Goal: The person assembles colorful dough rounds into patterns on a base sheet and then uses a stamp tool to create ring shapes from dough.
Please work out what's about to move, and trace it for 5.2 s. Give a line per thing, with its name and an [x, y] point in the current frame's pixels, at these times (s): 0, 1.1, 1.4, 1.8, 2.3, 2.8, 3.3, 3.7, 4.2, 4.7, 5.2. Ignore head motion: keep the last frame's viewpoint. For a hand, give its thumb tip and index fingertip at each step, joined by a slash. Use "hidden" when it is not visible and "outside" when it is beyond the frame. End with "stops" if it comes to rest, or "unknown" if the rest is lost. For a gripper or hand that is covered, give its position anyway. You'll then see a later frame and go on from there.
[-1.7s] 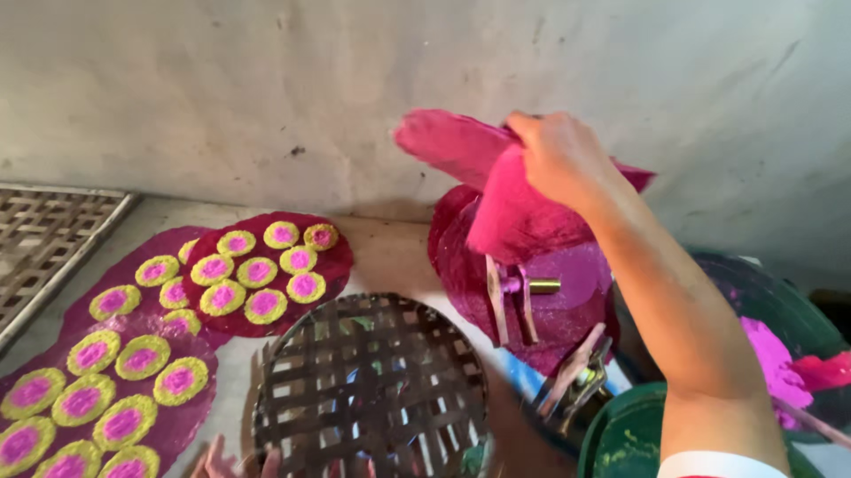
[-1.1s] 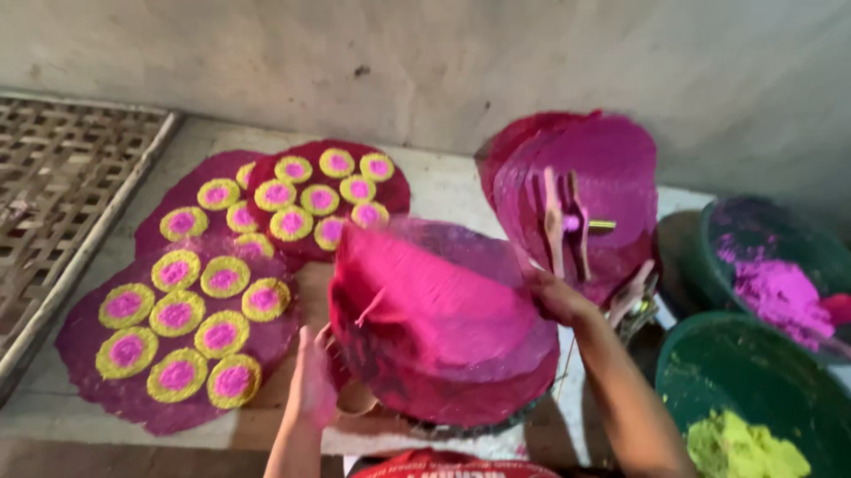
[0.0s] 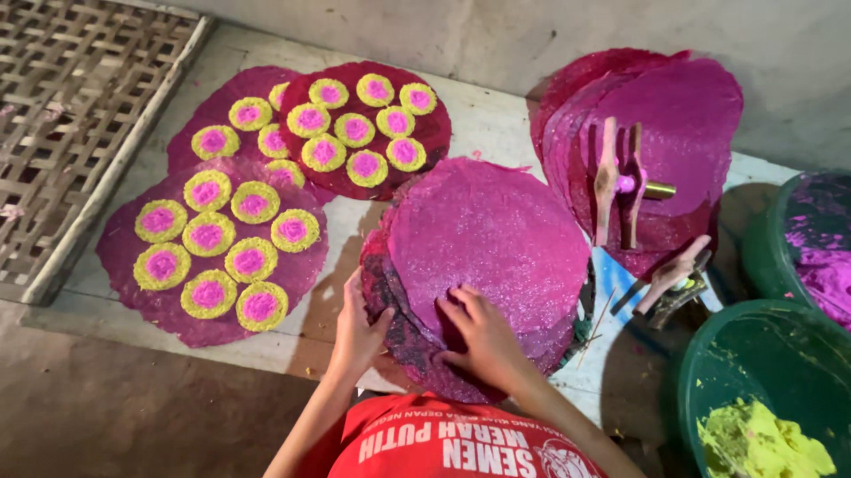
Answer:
stack of pink mesh sheets: [479, 272] [503, 259] [493, 271] [482, 276] stops
wooden dough press with yellow dough: [675, 279] [675, 279] [675, 279] [680, 276] [719, 247] [466, 261] [421, 262] [434, 256] [428, 267] [521, 222] [636, 262]
thin ring mold: [377, 346] [377, 346] [377, 346] [377, 346] [345, 289] [426, 293] [426, 293] [426, 293] [426, 293] [427, 285] [449, 268]
left hand: [391, 310]/[363, 267] [459, 253]/[458, 237] [407, 261]/[399, 241] [366, 295]/[349, 269] [322, 298]/[313, 290] [409, 217]/[426, 197] [339, 209]/[353, 222] [361, 205]/[373, 220] [358, 211]/[365, 231] [442, 311]/[411, 241] [459, 298]/[434, 223]
right hand: [442, 350]/[450, 300] [636, 293]/[645, 281] [630, 315]/[649, 304] [626, 292]/[706, 292] [653, 299]/[678, 277] [533, 278]/[516, 316] [462, 267]/[498, 304] [474, 264]/[503, 288] [464, 272]/[481, 297] [578, 266]/[556, 297] [657, 334]/[587, 326]

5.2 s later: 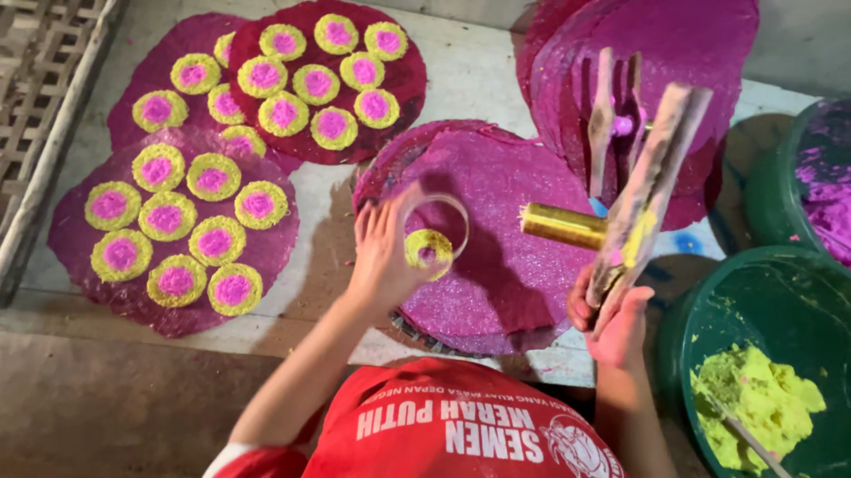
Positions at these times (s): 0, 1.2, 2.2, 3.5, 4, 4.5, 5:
wooden dough press with yellow dough: [638, 212] [550, 267] outside outside [704, 378] [743, 303] [812, 324]
thin ring mold: [436, 228] [463, 188] stops
wooden spatula for yellow dough: [747, 438] [747, 438] [747, 438] [747, 438] [747, 438] [718, 393] [804, 384]
left hand: [448, 261]/[416, 181] [535, 355]/[569, 328] outside/[599, 472] outside/[774, 466] [653, 419]/[657, 394] [718, 344]/[711, 306] [786, 361]/[780, 297]
right hand: [657, 289]/[584, 281] [555, 298]/[528, 354] outside outside outside [778, 452]/[792, 432] [846, 420]/[841, 405]

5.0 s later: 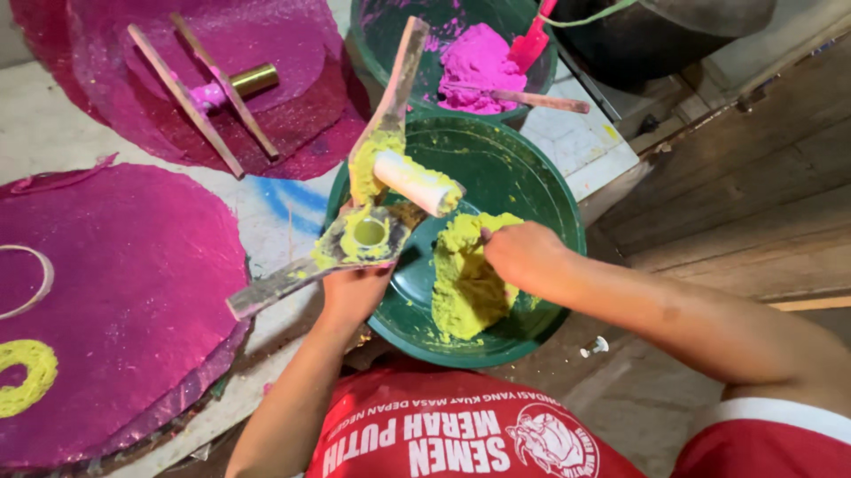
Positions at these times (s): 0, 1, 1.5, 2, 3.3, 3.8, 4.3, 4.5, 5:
wooden dough press with yellow dough: [372, 212] [340, 225] [341, 225] [296, 190] [264, 193] [211, 249] [92, 285] [105, 236] [178, 177]
wooden spatula for yellow dough: [487, 239] [491, 260] [427, 229] [375, 220] [329, 183] [260, 244] [244, 234] [232, 248] [304, 222]
left hand: [401, 249]/[358, 201] [348, 227]/[357, 182] [372, 241]/[363, 191] [317, 233]/[319, 199] [276, 225]/[216, 155] [231, 281]/[177, 222] [169, 267]/[103, 235] [177, 249]/[87, 218] [211, 187]/[76, 163]
right hand: [498, 255]/[497, 242] [543, 274]/[503, 263] [468, 236]/[448, 222] [469, 247]/[436, 217] [351, 199]/[368, 191] [314, 251]/[289, 238] [294, 251]/[245, 223] [273, 274]/[228, 237] [344, 247]/[326, 227]

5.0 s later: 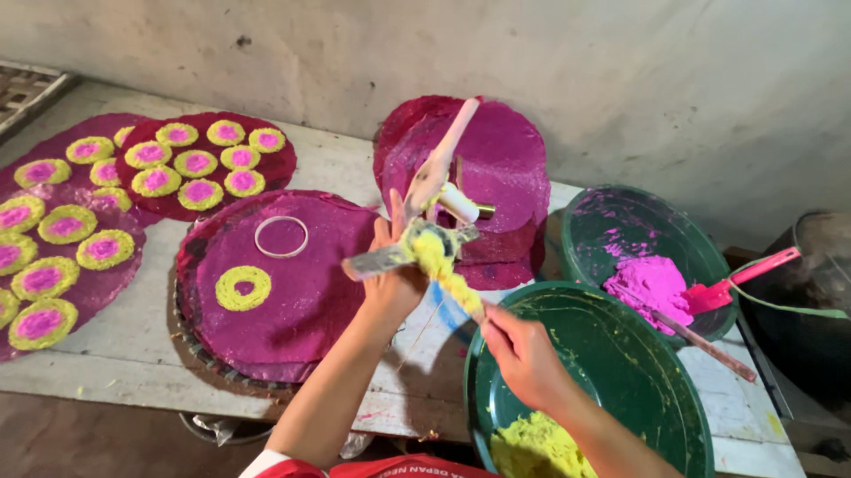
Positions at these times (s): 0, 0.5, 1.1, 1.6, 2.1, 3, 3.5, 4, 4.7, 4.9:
round woven bamboo tray: [219, 368] [219, 368] [219, 368] [192, 354] [177, 347] [175, 301] stops
wooden dough press with yellow dough: [425, 226] [459, 274] [273, 342] [174, 280] [310, 269] [335, 247] [192, 229] [209, 228] [211, 220] [215, 237]
thin ring mold: [281, 236] [281, 236] [281, 236] [281, 236] [281, 236] [240, 274] [160, 226] stops
wooden spatula for yellow dough: [465, 299] [533, 412] hidden hidden [527, 393] stops
left hand: [434, 242]/[391, 190] [442, 331]/[447, 315] [315, 374]/[313, 355] [136, 319]/[163, 293] [215, 235]/[231, 231] [215, 304]/[225, 294] [109, 158]/[181, 144] [131, 175]/[152, 178] [142, 168]/[163, 177] [150, 183]/[162, 185]
right hand: [489, 332]/[482, 311] [551, 362]/[576, 315] [332, 346]/[347, 262] [199, 330]/[239, 261] [248, 349]/[294, 307] [260, 299]/[312, 285] [252, 254]/[233, 293] [244, 240]/[266, 276] [234, 237]/[257, 275] [252, 252]/[262, 290]

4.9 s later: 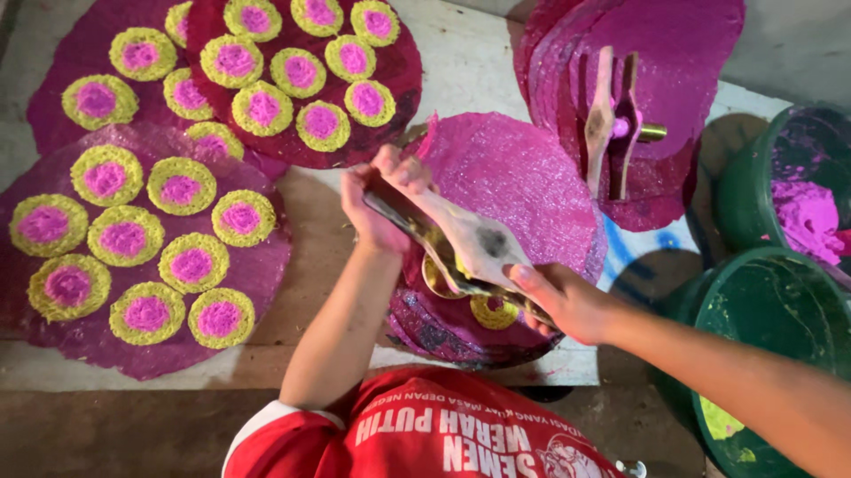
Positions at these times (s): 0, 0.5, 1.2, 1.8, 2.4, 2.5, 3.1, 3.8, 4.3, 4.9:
wooden dough press with yellow dough: [465, 246] [609, 243] [589, 223] [449, 190] [454, 174] [447, 178] [610, 193] [661, 308] outside [693, 437]
thin ring mold: [448, 272] [454, 268] [436, 213] [433, 220] [433, 220] [433, 220] [439, 209] [500, 170] stops
left hand: [360, 166]/[383, 173] [451, 307]/[447, 217] [455, 229]/[426, 145] [318, 96]/[362, 125] [329, 82]/[361, 114] [317, 87]/[352, 117] [440, 233]/[439, 146] [504, 220]/[519, 119] outside [664, 416]/[685, 400]
right hand: [521, 269]/[502, 291] [697, 298]/[602, 307] [663, 281]/[573, 288] [508, 208]/[504, 242] [495, 194]/[494, 209] [489, 198]/[482, 214] [683, 254]/[603, 267] [677, 371]/[596, 342] outside/[640, 444] outside

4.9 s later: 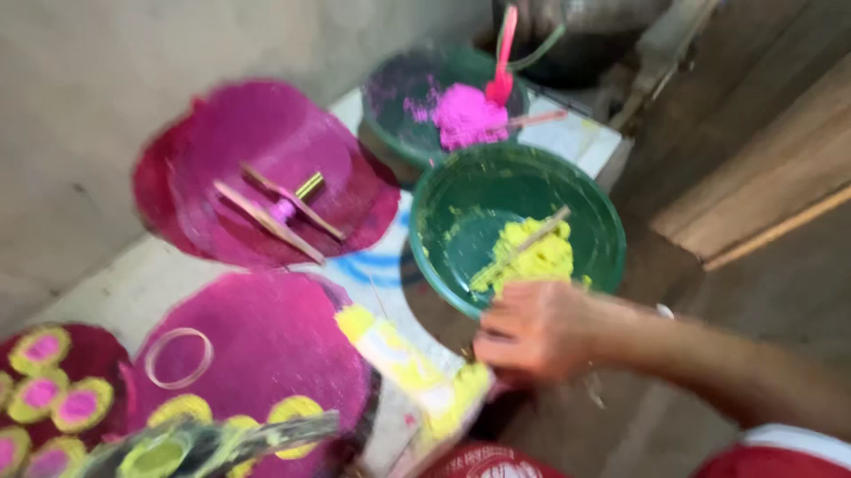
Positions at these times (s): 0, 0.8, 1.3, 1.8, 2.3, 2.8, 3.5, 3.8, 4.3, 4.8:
wooden dough press with yellow dough: [306, 418] [393, 237] [405, 224] [415, 216] [422, 226] [387, 261] [312, 329] [261, 392] [112, 477] outside
wooden spatula for yellow dough: [525, 246] [497, 235] [532, 227] [536, 255] [515, 182] [470, 234] [374, 269] [272, 406] outside outside
left hand: [320, 409]/[339, 374] [422, 270]/[418, 261] [436, 258]/[421, 244] [439, 248]/[415, 227] [447, 219]/[405, 194] [425, 271]/[409, 252] [335, 339]/[275, 306] [278, 380]/[255, 354] [166, 471]/[109, 448] outside
right hand: [501, 384]/[497, 352] [531, 225]/[509, 221] [554, 218]/[557, 218] [567, 242]/[542, 255] [557, 174]/[533, 175] [525, 221]/[499, 215] [465, 233]/[433, 229] [306, 380]/[283, 376] [150, 464]/[127, 462] [115, 465]/[93, 465]

